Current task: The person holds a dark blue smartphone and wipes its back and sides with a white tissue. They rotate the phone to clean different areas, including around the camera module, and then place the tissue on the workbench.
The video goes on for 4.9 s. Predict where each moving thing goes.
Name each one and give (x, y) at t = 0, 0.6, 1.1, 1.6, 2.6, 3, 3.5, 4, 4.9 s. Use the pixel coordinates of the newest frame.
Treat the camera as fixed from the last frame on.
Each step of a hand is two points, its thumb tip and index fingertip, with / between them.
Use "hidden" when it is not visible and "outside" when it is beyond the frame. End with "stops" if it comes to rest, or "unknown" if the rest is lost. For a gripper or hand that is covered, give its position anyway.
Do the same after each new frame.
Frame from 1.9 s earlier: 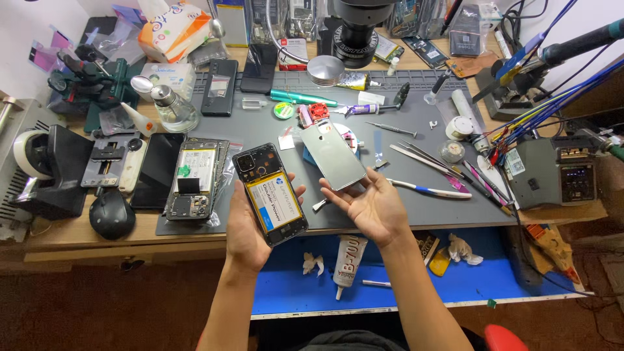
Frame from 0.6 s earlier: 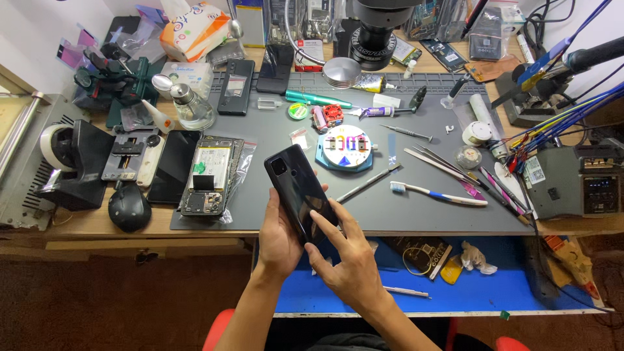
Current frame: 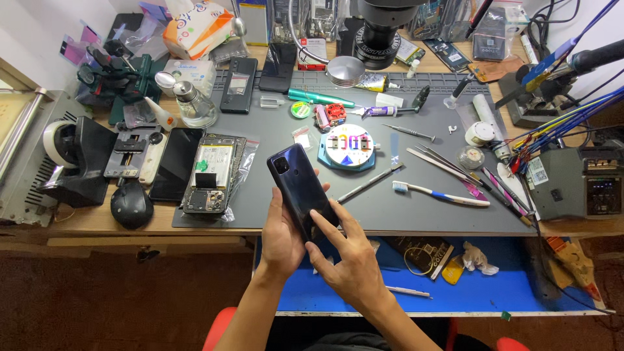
dark blue smartphone: (302, 192) (301, 195) (299, 200) (313, 203) (323, 229) (324, 229) (325, 226) (325, 222) (338, 228)
phone back cover: (302, 192) (301, 195) (299, 200) (313, 203) hidden hidden hidden hidden hidden
left hand: (273, 188)/(313, 172) (276, 191)/(307, 175) (269, 191)/(303, 177) (278, 187)/(311, 165) (323, 200)/(326, 199) (332, 206)/(326, 203) (321, 198)/(323, 199) (302, 197)/(309, 191) (289, 192)/(315, 194)
right hand: (310, 246)/(313, 212) (314, 246)/(312, 213) (313, 247)/(310, 214) (303, 207)/(313, 163) (325, 195)/(325, 171) (327, 195)/(329, 170) (326, 195)/(319, 187) (334, 217)/(329, 195) (349, 219)/(337, 209)

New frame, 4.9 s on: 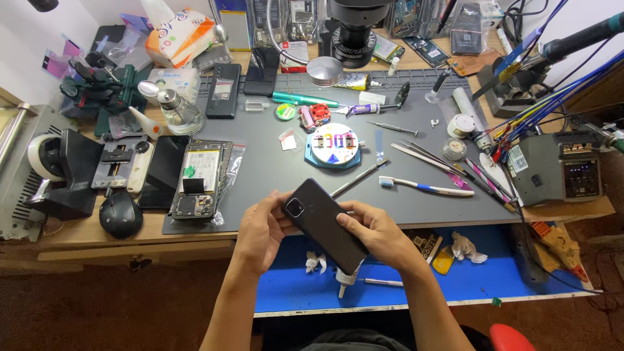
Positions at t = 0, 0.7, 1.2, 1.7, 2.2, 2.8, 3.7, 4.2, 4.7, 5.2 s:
dark blue smartphone: (326, 225) (325, 209) (326, 214) (330, 216) (333, 217) (340, 227) (349, 223) (283, 191) (260, 188) (277, 197)
blue and white toothbrush: (426, 187) (426, 187) (426, 187) (426, 187) (426, 187) (426, 187) (426, 187) (426, 187) (414, 184) (455, 165)
thin metal-handled brush: (358, 178) (358, 178) (358, 178) (358, 178) (358, 178) (358, 178) (358, 178) (352, 187) (417, 174) (462, 159)
left hand: (275, 192)/(301, 193) (306, 207)/(316, 193) (289, 203)/(288, 195) (273, 194)/(280, 199) (289, 196)/(297, 178) (300, 217)/(304, 200) (300, 210)/(304, 206) (291, 192)/(296, 175) (269, 194)/(271, 171) (284, 209)/(283, 182)
right hand: (335, 216)/(324, 206) (345, 206)/(332, 192) (346, 211)/(334, 206) (350, 209)/(338, 208) (349, 206)/(336, 211) (354, 213)/(341, 219) (364, 211)/(350, 216) (347, 186)/(336, 179) (407, 185)/(414, 173) (387, 173)/(389, 154)

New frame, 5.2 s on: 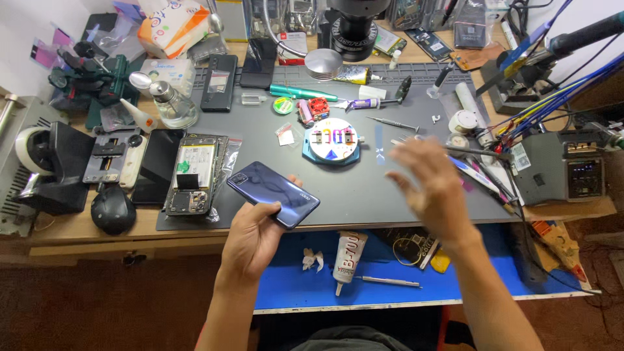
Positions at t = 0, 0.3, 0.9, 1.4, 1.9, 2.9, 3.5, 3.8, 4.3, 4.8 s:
dark blue smartphone: (273, 195) (276, 203) (230, 187) (207, 186) (211, 182) (211, 186) (342, 189) (403, 174) (334, 197) (342, 196)
crumpled white tissue scrap: (312, 259) (312, 259) (312, 259) (309, 260) (305, 260) (279, 230) (316, 284) stops
left hand: (280, 208)/(280, 179) (287, 213)/(283, 185) (258, 206)/(236, 169) (228, 204)/(204, 163) (233, 201)/(206, 159) (230, 203)/(216, 166) (350, 225)/(345, 186) (399, 271)/(385, 220) (330, 230)/(342, 216) (344, 208)/(349, 187)
right hand: (386, 171)/(388, 153) (309, 234)/(303, 229) (338, 194)/(340, 171) (271, 312)/(252, 287) (296, 248)/(301, 246) (277, 230)/(282, 228) (377, 195)/(369, 180) (441, 179)/(432, 166) (366, 187)/(364, 177) (367, 183)/(380, 165)

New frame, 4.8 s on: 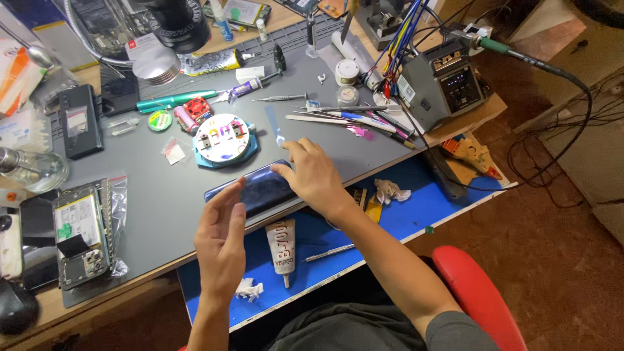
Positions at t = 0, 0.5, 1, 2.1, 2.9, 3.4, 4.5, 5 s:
white cleaning tissue: (391, 192) (391, 192) (386, 190) (268, 197) (285, 213) (262, 207) (5, 152) outside
left hand: (240, 208)/(240, 185) (308, 222)/(314, 171) (324, 208)/(336, 198) (257, 210)/(257, 199) (276, 226)/(274, 207) (264, 218)/(260, 215) outside outside
right hand: (273, 169)/(281, 145) (334, 208)/(306, 167) (385, 197)/(390, 193) (301, 211)/(292, 194) (296, 213)/(280, 217) (274, 224)/(264, 202) (12, 157)/(5, 155) (24, 152)/(25, 160)

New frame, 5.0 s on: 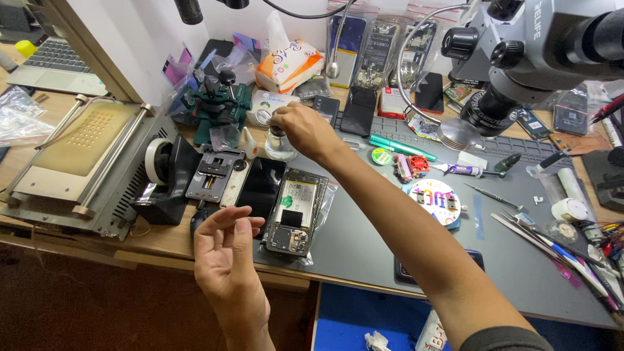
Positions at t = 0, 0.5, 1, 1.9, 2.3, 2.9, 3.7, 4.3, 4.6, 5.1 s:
dark blue smartphone: (439, 266) (439, 266) (439, 266) (433, 261) (429, 263) (422, 264) (440, 265) stops
white cleaning tissue: (286, 121) (279, 117) (272, 112) (443, 273) (441, 259) (433, 239) (469, 250) (475, 273) (471, 271) (434, 267)
left hand: (241, 223)/(235, 213) (241, 226)/(235, 213) (261, 227)/(256, 214) (430, 275)/(425, 256) (428, 276)/(422, 257) (425, 279)/(410, 233) (427, 281)/(415, 236) (428, 280)/(416, 242) (430, 279)/(416, 243) (414, 268)/(417, 247)
right hand: (284, 127)/(281, 133) (284, 128)/(274, 131) (293, 129)/(272, 114) (459, 286)/(445, 274) (454, 264)/(442, 257) (435, 246)/(430, 243) (480, 258)/(472, 258) (492, 291)/(475, 275) (494, 293)/(474, 270) (447, 276)/(433, 264)

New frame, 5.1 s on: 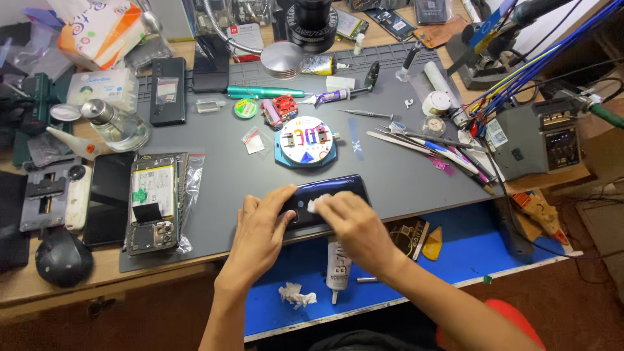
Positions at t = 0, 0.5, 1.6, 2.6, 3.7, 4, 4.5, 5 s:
white cleaning tissue: (316, 205) (325, 217) (327, 199) (275, 198) (344, 198) (292, 218) (282, 220) (288, 219)
left hand: (295, 213)/(298, 192) (298, 222)/(296, 191) (296, 221)/(298, 216) (296, 225)/(269, 172) (292, 225)/(292, 191) (284, 225)/(286, 193) (281, 229)/(287, 192) (284, 230)/(285, 187)
right hand: (329, 209)/(314, 203) (336, 226)/(326, 221) (327, 208)/(314, 204) (289, 200)/(281, 198) (360, 202)/(348, 201) (307, 225)/(292, 220) (295, 218)/(281, 214) (303, 227)/(290, 224)

